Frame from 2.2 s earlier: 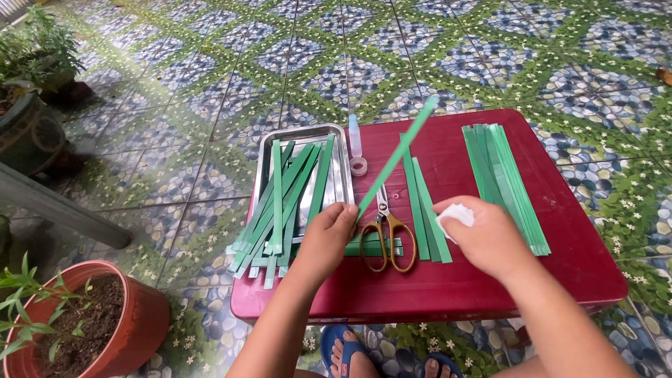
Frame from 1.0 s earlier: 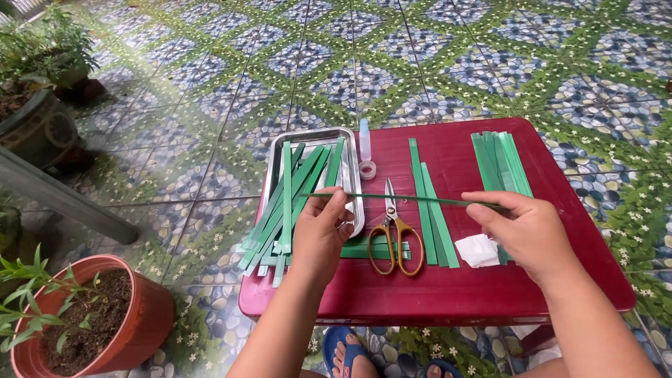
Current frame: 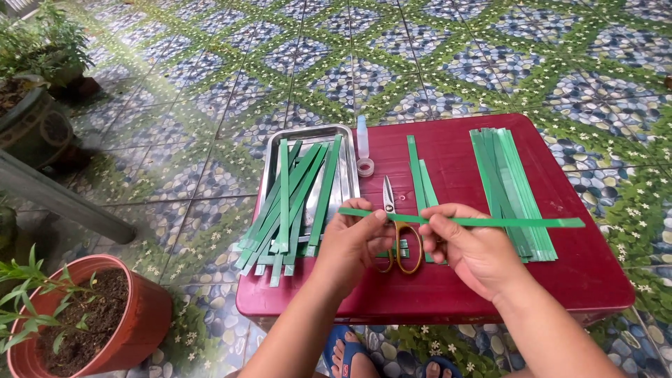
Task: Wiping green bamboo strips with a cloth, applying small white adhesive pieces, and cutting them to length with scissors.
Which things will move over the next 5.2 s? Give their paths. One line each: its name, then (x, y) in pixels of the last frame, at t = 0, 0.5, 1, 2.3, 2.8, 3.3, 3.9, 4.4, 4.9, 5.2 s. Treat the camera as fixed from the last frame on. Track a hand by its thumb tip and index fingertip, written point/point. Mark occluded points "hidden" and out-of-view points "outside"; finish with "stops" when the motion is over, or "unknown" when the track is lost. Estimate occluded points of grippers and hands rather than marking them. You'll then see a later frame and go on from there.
green bamboo strip: (460, 222) (454, 207) (476, 213) (449, 222) (434, 224) (427, 223) (418, 224) (410, 222) (412, 224) (403, 221)
left hand: (382, 214)/(370, 207) (382, 218)/(374, 214) (390, 224)/(383, 219) (400, 231)/(389, 222) (408, 233)/(402, 222) (413, 231)/(408, 223) (410, 230)/(405, 225) (399, 217)/(397, 213) (413, 229)/(411, 224) (398, 217)/(399, 214)
right hand: (433, 221)/(423, 211) (438, 215)/(427, 225) (418, 230)/(421, 207) (429, 220)/(429, 222) (423, 225)/(423, 226) stops

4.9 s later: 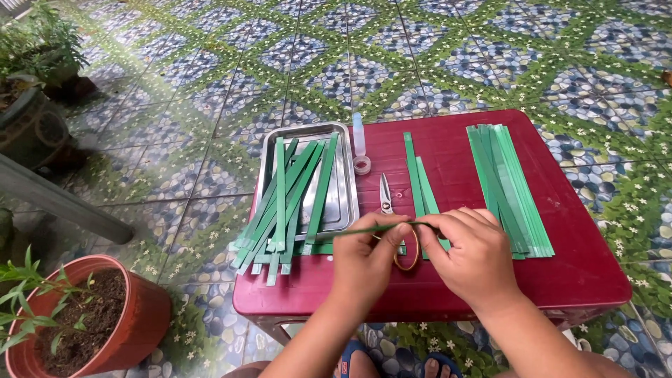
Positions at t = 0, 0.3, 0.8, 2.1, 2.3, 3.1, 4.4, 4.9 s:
green bamboo strip: (407, 223) (398, 219) (392, 221) (367, 215) (376, 233) (374, 208) (355, 207) (336, 253)
left hand: (408, 227)/(406, 223) (394, 216)/(394, 213) (403, 221)/(404, 216) (391, 217)/(392, 217) (403, 221)/(402, 223) (371, 207)/(368, 198) (376, 209)/(376, 203) (409, 225)/(406, 223)
right hand: (420, 221)/(419, 225) (416, 222)/(418, 225) (414, 224)/(414, 229) (416, 221)/(422, 230) (428, 216)/(436, 227) (443, 211)/(439, 204) (439, 214)/(431, 212) (427, 221)/(421, 229)

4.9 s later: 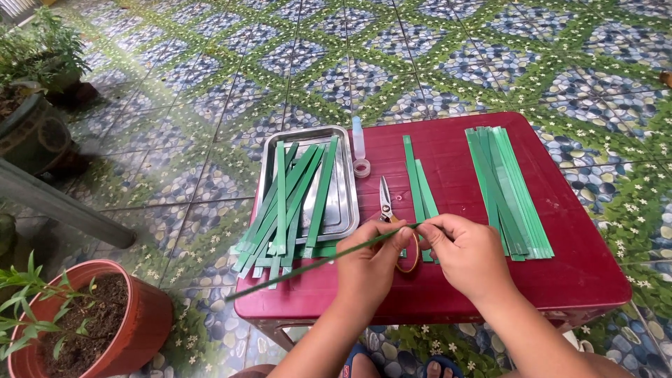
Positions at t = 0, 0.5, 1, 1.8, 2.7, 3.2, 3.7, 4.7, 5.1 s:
green bamboo strip: (336, 256) (318, 224) (323, 222) (335, 229) (373, 203) (377, 201) (372, 205) (372, 209) (385, 200)
left hand: (407, 227)/(404, 225) (395, 222)/(394, 220) (391, 222)/(391, 219) (390, 221)/(389, 218) (359, 205)/(362, 199) (355, 205)/(355, 199) (345, 207)/(346, 201) (347, 207)/(350, 195) (302, 191)/(305, 190)
right hand: (426, 224)/(420, 231) (419, 227)/(414, 232) (423, 225)/(420, 228) (426, 219)/(422, 221) (463, 206)/(453, 197) (476, 201)/(464, 190) (459, 219)/(449, 203) (449, 230)/(443, 215) (466, 211)/(463, 214)

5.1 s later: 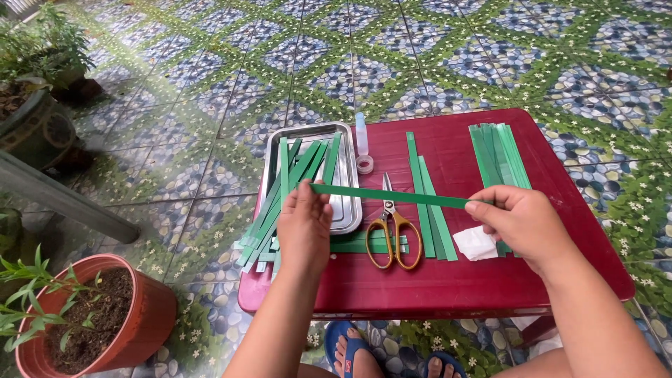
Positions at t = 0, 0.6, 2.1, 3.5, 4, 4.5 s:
green bamboo strip: (388, 195) (379, 200) (379, 216) hidden hidden hidden
green bamboo strip: (285, 191) (285, 191) (285, 191) (287, 192) (294, 193) (300, 195)
left hand: (305, 187)/(309, 186) (292, 187)/(301, 186) (380, 209)/(382, 220) (281, 222)/(280, 202) (291, 226)/(282, 207) (297, 225)/(287, 207)
right hand: (469, 207)/(466, 210) (461, 209)/(456, 213) (420, 249)/(414, 254) (464, 226)/(472, 212) (461, 235)/(465, 217) (462, 236)/(463, 218)

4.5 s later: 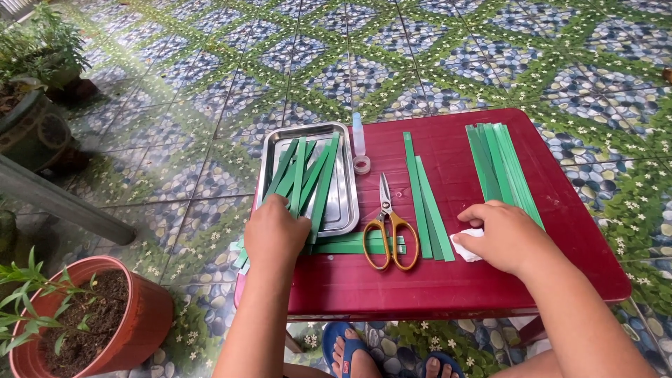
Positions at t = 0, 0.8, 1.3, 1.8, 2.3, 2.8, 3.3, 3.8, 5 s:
small white cloth: (467, 245) (469, 246) (436, 238) (426, 248) (430, 224) (491, 197) (464, 208) (421, 232) (417, 236)
green bamboo strip: (296, 195) (298, 144) (402, 161) (435, 175) (454, 207) (443, 211) (449, 209) (460, 210) (466, 204)
left hand: (293, 226)/(283, 208) (294, 202)/(289, 183) (384, 223)/(392, 224) (413, 233)/(408, 235) (397, 236)/(399, 246) (383, 235)/(377, 249) (389, 234)/(389, 245) (404, 246)/(399, 235) (394, 238)/(391, 253)
right hand: (458, 236)/(459, 218) (463, 244)/(462, 234) (431, 223)/(431, 219) (417, 225)/(409, 228) (430, 220)/(426, 217) (484, 186)/(480, 182) (456, 200)/(456, 198) (405, 225)/(409, 226) (400, 229)/(402, 227)

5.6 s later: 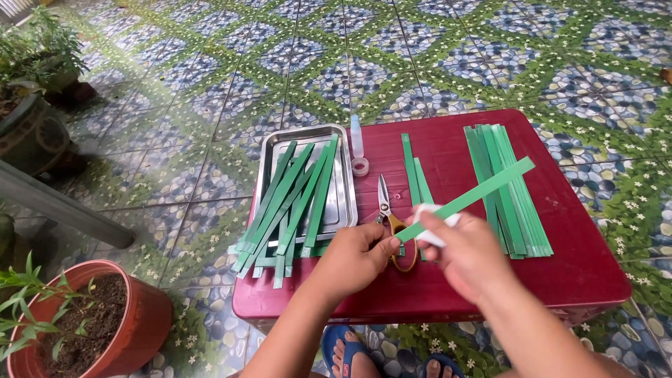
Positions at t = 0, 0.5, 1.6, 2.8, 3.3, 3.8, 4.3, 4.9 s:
small white cloth: (434, 225) (404, 287) (408, 278) (404, 270) (392, 314) (394, 287) (399, 276) (455, 239)
green bamboo strip: (462, 202) (399, 258) (396, 269) (389, 266) (350, 234) (378, 262) (375, 256) (392, 229)
left hand: (394, 240)/(392, 257) (399, 225)/(401, 239) (408, 234)/(414, 247) (398, 232)/(411, 248) (343, 197)/(359, 213) (377, 218)/(393, 227) (364, 206)/(380, 222) (350, 201)/(353, 206)
right hand: (423, 213)/(420, 217) (382, 285)/(391, 301) (379, 280)/(385, 281) (380, 264)/(377, 260) (378, 336)/(389, 327) (376, 299)/(386, 299) (382, 285)/(386, 283) (449, 225)/(445, 215)

